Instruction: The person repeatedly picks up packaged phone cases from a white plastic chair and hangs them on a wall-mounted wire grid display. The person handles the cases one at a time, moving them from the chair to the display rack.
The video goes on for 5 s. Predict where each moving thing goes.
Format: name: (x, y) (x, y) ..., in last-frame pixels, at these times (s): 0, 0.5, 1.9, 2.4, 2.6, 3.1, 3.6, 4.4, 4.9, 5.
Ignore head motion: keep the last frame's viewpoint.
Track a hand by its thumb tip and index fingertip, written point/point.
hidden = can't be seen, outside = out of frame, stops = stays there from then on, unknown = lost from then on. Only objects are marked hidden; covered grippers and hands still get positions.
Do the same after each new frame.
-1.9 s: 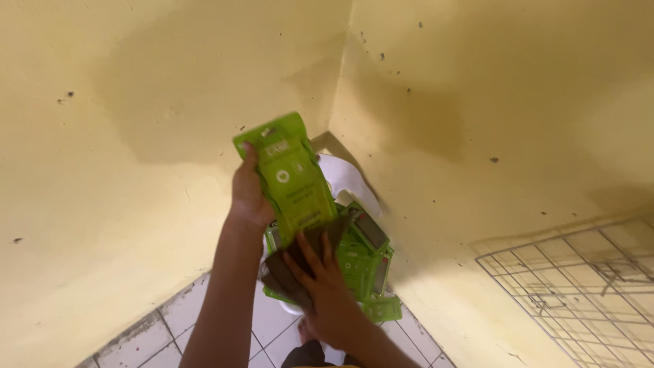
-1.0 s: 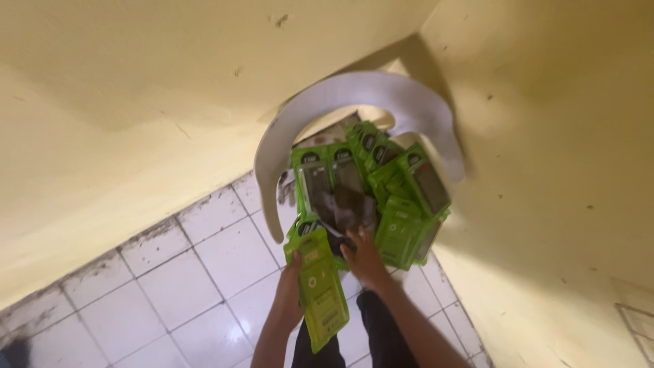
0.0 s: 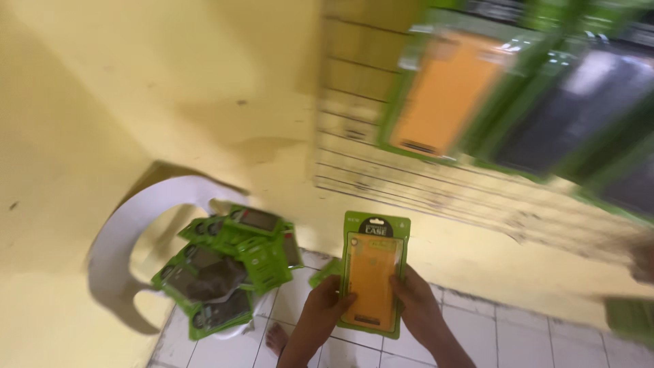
orange phone case in green package: (373, 274) (559, 211) hidden hidden hidden hidden hidden hidden hidden hidden
left hand: (352, 294)/(350, 284) (509, 254)/(498, 218) unknown
right hand: (392, 278)/(382, 267) (569, 253)/(570, 209) unknown

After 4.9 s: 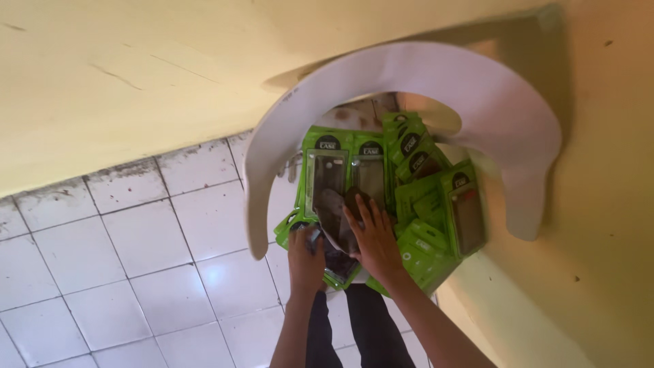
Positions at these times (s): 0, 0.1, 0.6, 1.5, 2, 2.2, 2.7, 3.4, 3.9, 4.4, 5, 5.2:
dark brown cloth: (345, 217) (349, 210) (396, 225) hidden hidden hidden hidden hidden hidden hidden hidden hidden
black phone case in green package: (326, 182) (326, 182) (328, 192) outside outside outside hidden outside outside hidden outside outside
left hand: (318, 241)/(312, 228) (317, 221)/(305, 205) (332, 216)/(303, 197) outside outside outside outside outside outside outside outside outside
right hand: (354, 254)/(345, 210) (355, 243)/(346, 217) (407, 252)/(399, 245) outside unknown

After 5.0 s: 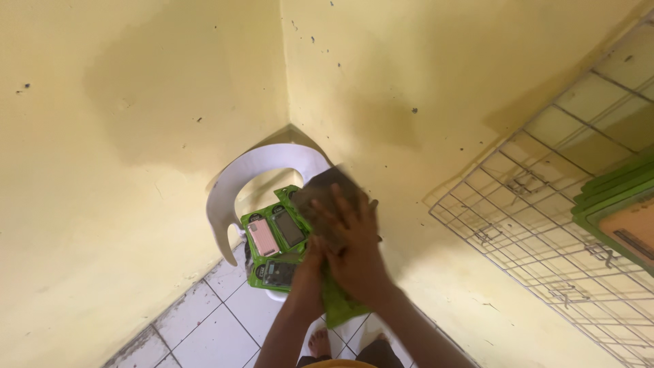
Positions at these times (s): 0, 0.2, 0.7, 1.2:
dark brown cloth: (331, 204) (306, 210) (296, 254) (314, 263)
black phone case in green package: (335, 261) (310, 248) (294, 233) (262, 271)
left hand: (310, 239)/(331, 228) (288, 231)/(308, 220) (267, 212)/(286, 213) (244, 258)/(263, 255)
right hand: (329, 235)/(325, 203) (302, 255)/(288, 218) (299, 304)/(279, 260) (319, 266)/(318, 253)

